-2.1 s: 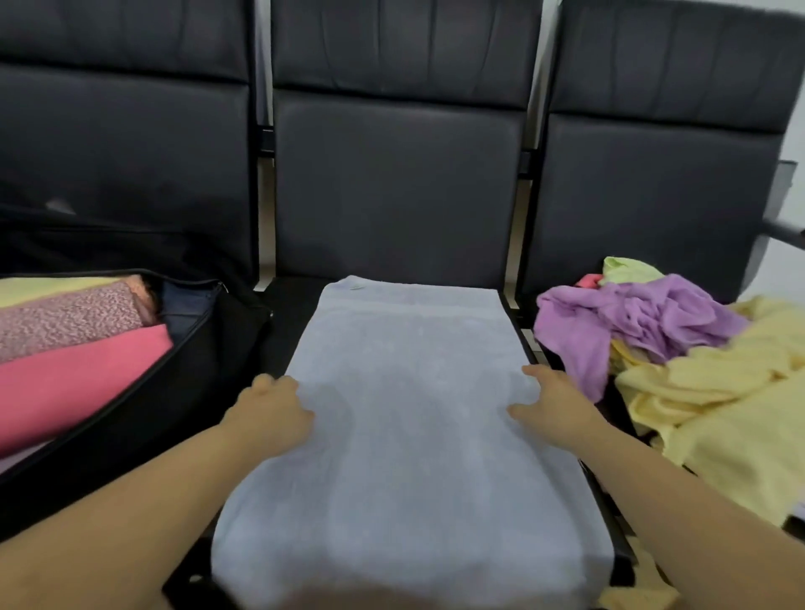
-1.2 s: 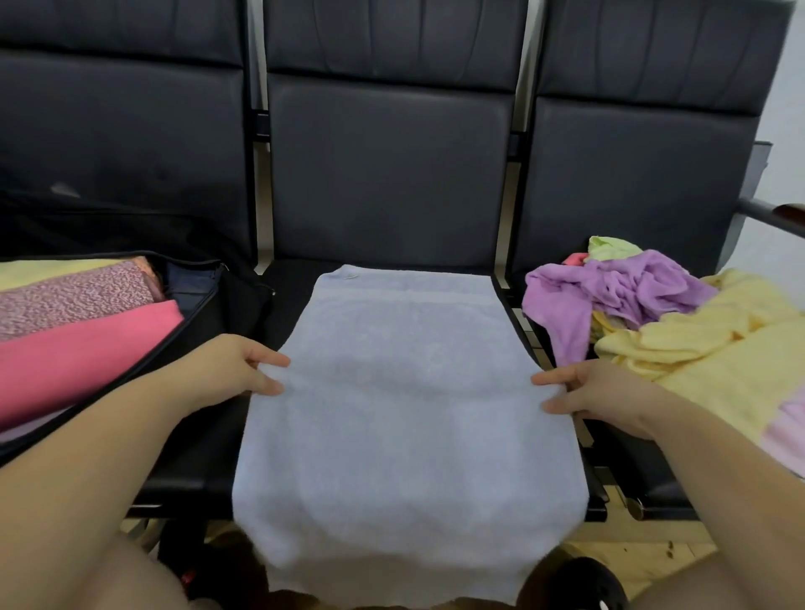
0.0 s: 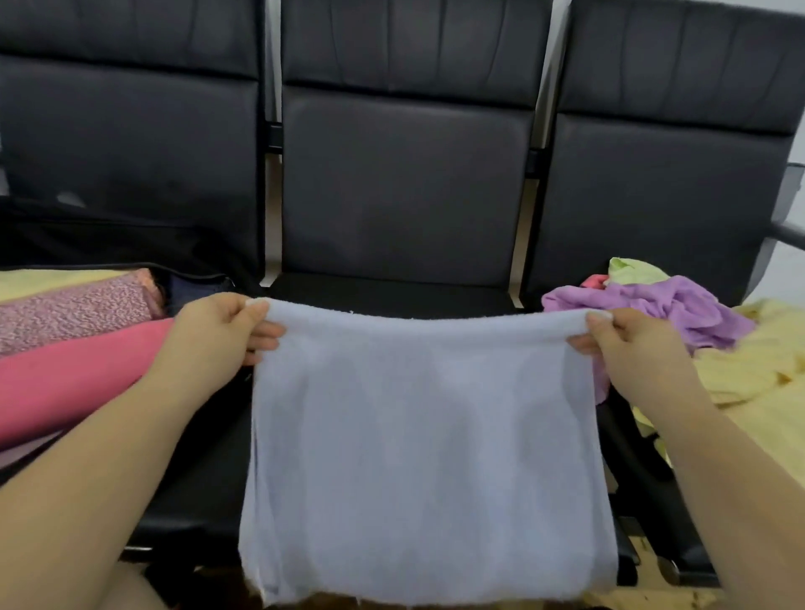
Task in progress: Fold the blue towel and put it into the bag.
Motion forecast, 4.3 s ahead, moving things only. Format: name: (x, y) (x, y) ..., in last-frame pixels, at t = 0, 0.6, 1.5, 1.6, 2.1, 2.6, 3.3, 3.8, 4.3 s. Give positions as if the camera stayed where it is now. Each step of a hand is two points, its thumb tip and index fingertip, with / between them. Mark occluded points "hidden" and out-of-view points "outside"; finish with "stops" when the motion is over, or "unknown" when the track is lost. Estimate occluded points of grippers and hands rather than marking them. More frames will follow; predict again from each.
light blue towel: (425, 450) (420, 413) (420, 389) (421, 393) (427, 400) (428, 385) (422, 390) (425, 372) (483, 389)
left hand: (259, 298)/(274, 310) (380, 403)/(333, 349) (306, 480)/(256, 480) (304, 489)/(257, 492) (302, 497)/(271, 503) (273, 364)/(284, 358) (287, 472)/(261, 487) (287, 394)/(277, 353) outside
right hand: (592, 312)/(583, 316) (458, 406)/(487, 356) (561, 473)/(590, 467) (575, 473)/(593, 462) (593, 480)/(598, 487) (612, 399)/(608, 368) (566, 472)/(589, 470) (597, 397)/(582, 381) outside

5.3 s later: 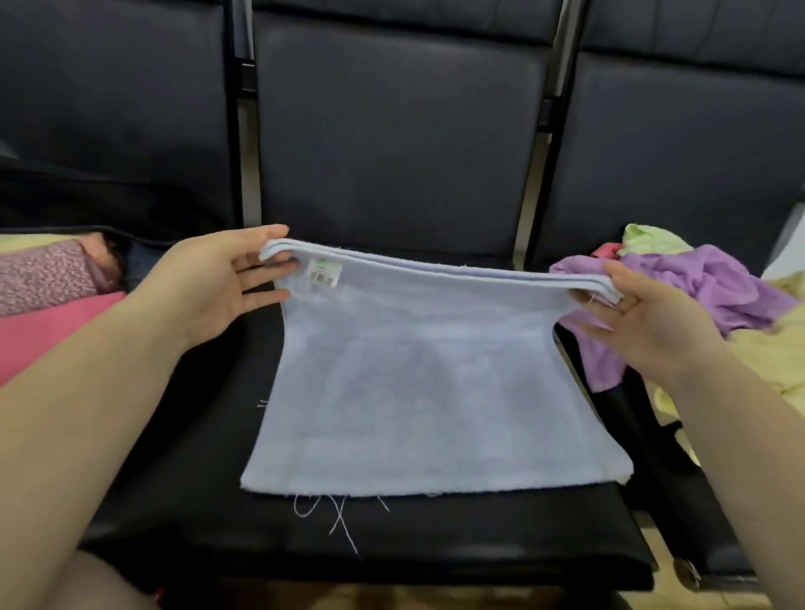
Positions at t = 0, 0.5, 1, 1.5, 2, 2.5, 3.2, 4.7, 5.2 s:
light blue towel: (430, 384) (432, 433) (421, 436) (348, 465) (348, 502) (514, 437) (491, 459) (441, 405) (414, 430)
left hand: (268, 234)/(290, 232) (270, 470)/(272, 469) (264, 494)/(262, 472) (271, 457)/(261, 442) (264, 417)/(260, 396) (470, 288)/(482, 264) (404, 416)/(383, 409) (397, 373)/(368, 375) (385, 348)/(340, 347)
right hand: (599, 273)/(577, 261) (600, 460)/(596, 463) (338, 473)/(343, 458) (252, 476)/(287, 473) (387, 456)/(372, 437) (572, 402)/(574, 416) (513, 435)/(512, 397) (500, 380)/(510, 374) (494, 419)/(489, 419)

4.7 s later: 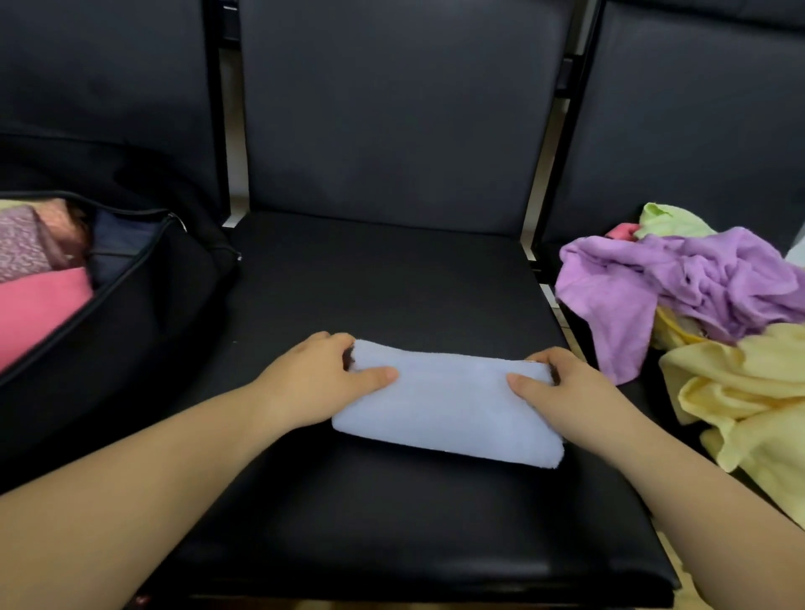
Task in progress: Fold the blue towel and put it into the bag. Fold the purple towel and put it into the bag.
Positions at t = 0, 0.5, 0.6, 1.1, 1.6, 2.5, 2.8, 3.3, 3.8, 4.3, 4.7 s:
light blue towel: (447, 405) (430, 428) (427, 428) (286, 410) (89, 258) outside outside outside outside stops
purple towel: (679, 287) (679, 287) (679, 287) (679, 287) (679, 287) (679, 287) (679, 287) (679, 287) (679, 287) (654, 282) (645, 298)
left hand: (396, 365)/(364, 365) (383, 337)/(333, 333) (382, 322)/(341, 324) (253, 275)/(210, 288) outside outside outside outside (389, 251)/(384, 224) (717, 272)/(678, 258) (706, 262)/(635, 242)
right hand: (509, 373)/(520, 366) (504, 418)/(498, 417) (471, 401)/(470, 396) (209, 399)/(248, 366) (126, 240)/(190, 232) outside outside outside (434, 272)/(450, 226) (768, 261)/(779, 240) (766, 231)/outside

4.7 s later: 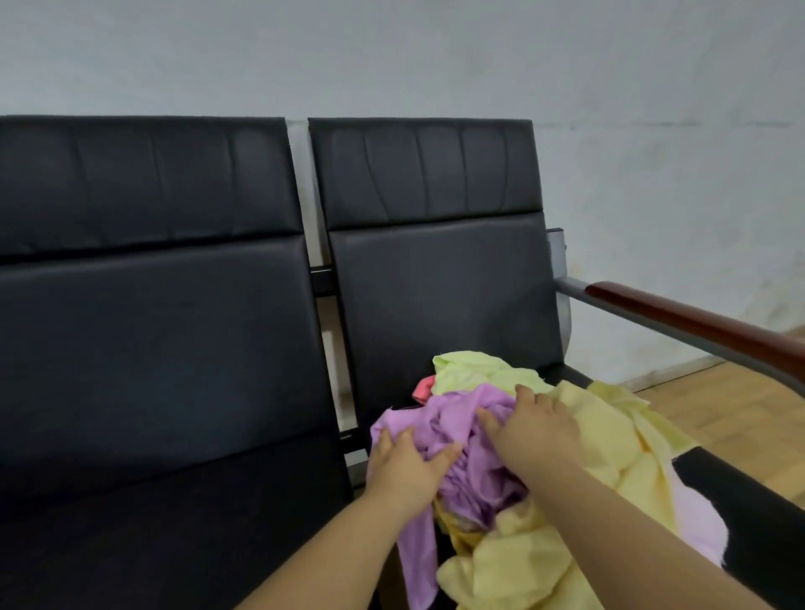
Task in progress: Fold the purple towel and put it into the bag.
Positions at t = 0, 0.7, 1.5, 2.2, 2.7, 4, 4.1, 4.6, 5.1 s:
purple towel: (455, 455) (357, 461) outside outside outside outside outside outside outside
left hand: (453, 441)/(408, 424) (247, 409)/(279, 417) outside outside outside outside outside outside outside
right hand: (484, 399)/(520, 384) (415, 380)/(414, 409) outside outside outside outside outside outside outside/(290, 581)

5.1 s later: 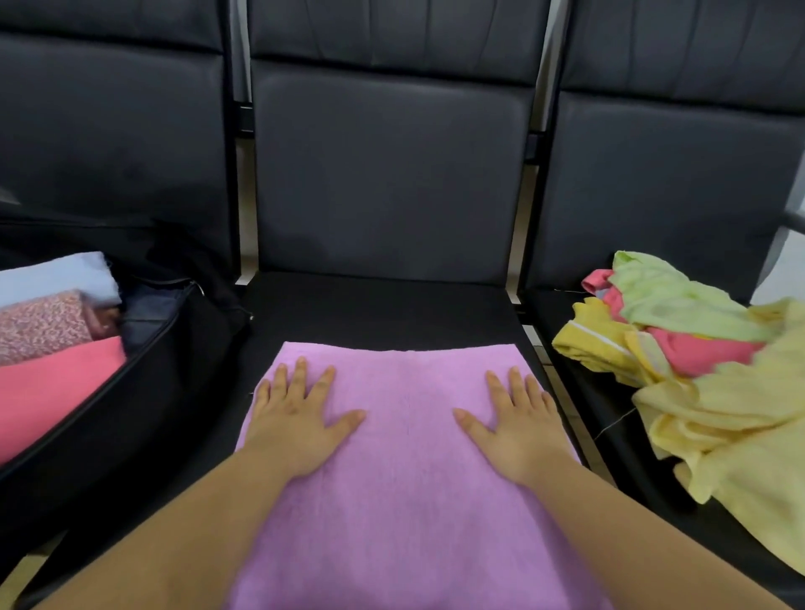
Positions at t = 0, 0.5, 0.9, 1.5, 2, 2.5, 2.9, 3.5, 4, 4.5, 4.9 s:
purple towel: (409, 484) (411, 409) (409, 393) (409, 440) (413, 480) (412, 497) (408, 505) (415, 559) (409, 548) (412, 484) (421, 475)
left hand: (360, 405)/(330, 358) (369, 339)/(347, 303) (358, 300)/(337, 307) (309, 374)/(300, 356) (273, 447)/(248, 450) (243, 458)/(281, 453) (229, 516)/(257, 460) (148, 399)/(214, 414) (126, 299)/(172, 348) (222, 301)/(238, 325) (350, 424)/(311, 350)
right hand: (460, 407)/(492, 366) (449, 340)/(478, 315) (455, 311)/(473, 310) (482, 397)/(502, 347) (557, 465)/(574, 470) (595, 473)/(563, 452) (594, 519)/(573, 487) (697, 411)/(651, 427) (705, 338)/(660, 359) (586, 317)/(577, 329) (473, 417)/(519, 341)

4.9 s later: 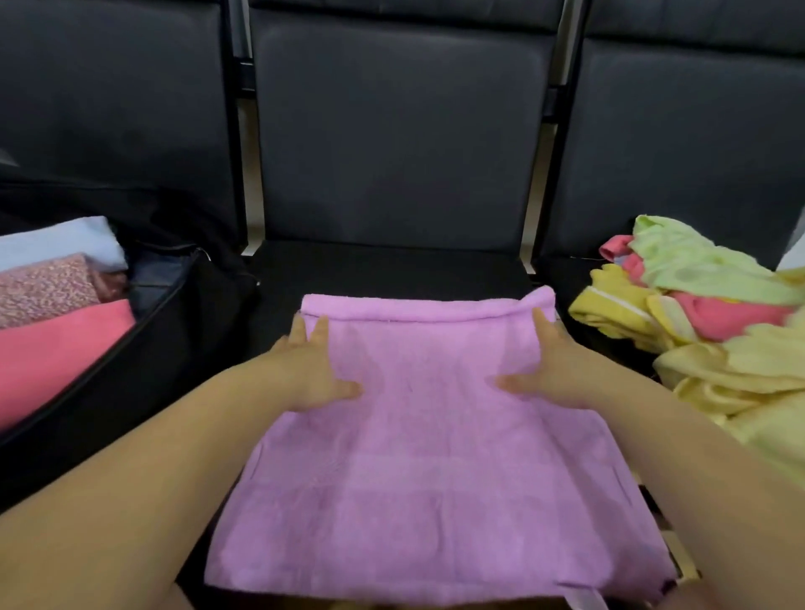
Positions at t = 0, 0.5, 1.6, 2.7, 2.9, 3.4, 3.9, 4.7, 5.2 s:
purple towel: (434, 440) (423, 389) (422, 390) (424, 383) (426, 383) (434, 363) (464, 354) (437, 383) (435, 424)
left hand: (362, 389)/(321, 316) (341, 390)/(303, 339) (245, 440)/(236, 480) (274, 451)/(256, 461) (268, 419)/(254, 419) (257, 363)/(265, 309) outside (272, 243)/(285, 215) (250, 384)/(271, 397)
right hand: (487, 382)/(535, 306) (487, 395)/(517, 336) (598, 498)/(606, 498) (593, 478)/(608, 469) (591, 477)/(609, 455) (628, 404)/(599, 389) outside (614, 248)/(603, 228) (649, 410)/(624, 412)

